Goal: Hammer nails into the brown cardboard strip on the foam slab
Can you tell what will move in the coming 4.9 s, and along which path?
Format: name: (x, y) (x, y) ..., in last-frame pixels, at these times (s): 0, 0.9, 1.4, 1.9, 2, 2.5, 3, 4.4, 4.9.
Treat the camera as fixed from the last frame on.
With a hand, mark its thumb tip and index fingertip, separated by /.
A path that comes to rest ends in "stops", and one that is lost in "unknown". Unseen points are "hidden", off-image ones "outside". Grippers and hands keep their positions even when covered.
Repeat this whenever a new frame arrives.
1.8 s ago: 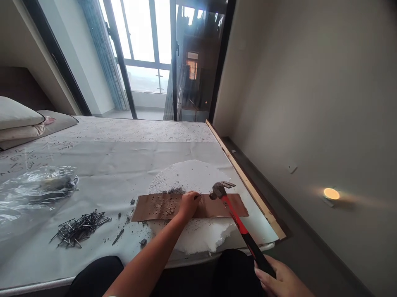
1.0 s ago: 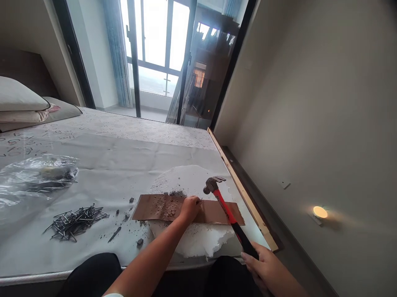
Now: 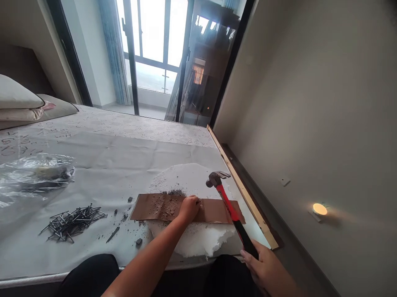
red and black claw hammer: (233, 214) (225, 226) (229, 234) (234, 242) (236, 242) (241, 241) (244, 236) (231, 224) (233, 216)
small metal nail: hidden hidden hidden hidden (114, 231) (117, 216) (201, 200) (203, 201) (203, 202)
left hand: (198, 204)/(200, 208) (146, 182)/(152, 178) (108, 241)/(107, 243) (109, 238)/(110, 240) (108, 238)/(110, 238) (119, 218)/(117, 223) (202, 201)/(203, 203) (202, 201)/(205, 204) (202, 203)/(204, 207)
right hand: (238, 251)/(231, 250) (232, 268)/(231, 272) unknown

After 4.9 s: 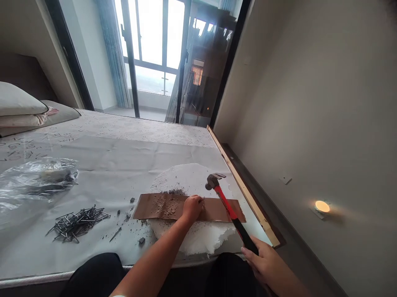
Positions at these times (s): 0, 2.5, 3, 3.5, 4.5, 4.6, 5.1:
red and black claw hammer: (231, 213) (226, 232) (240, 238) (242, 235) (228, 223) (232, 214) (235, 216)
right hand: (238, 246)/(234, 249) outside/(245, 286) (259, 296)/(256, 289) (263, 292)/(260, 285) (246, 265)/(242, 263) (246, 259)/(242, 258) (246, 260)/(243, 260)

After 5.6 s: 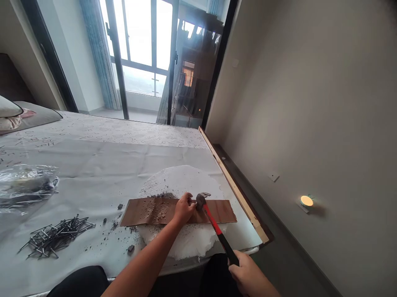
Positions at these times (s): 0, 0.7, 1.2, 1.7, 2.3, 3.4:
red and black claw hammer: (216, 228) (214, 206) (197, 190) stops
left hand: (192, 204)/(194, 199) (183, 225)/(190, 226) (176, 235)/(185, 228) (176, 234)/(184, 227) (176, 233)/(183, 227) (180, 227)/(189, 220)
right hand: (234, 268)/(231, 268) (231, 235)/(226, 233) (210, 199)/(211, 195) (202, 203)/(202, 198) (194, 213)/(195, 208) (193, 209)/(195, 205)

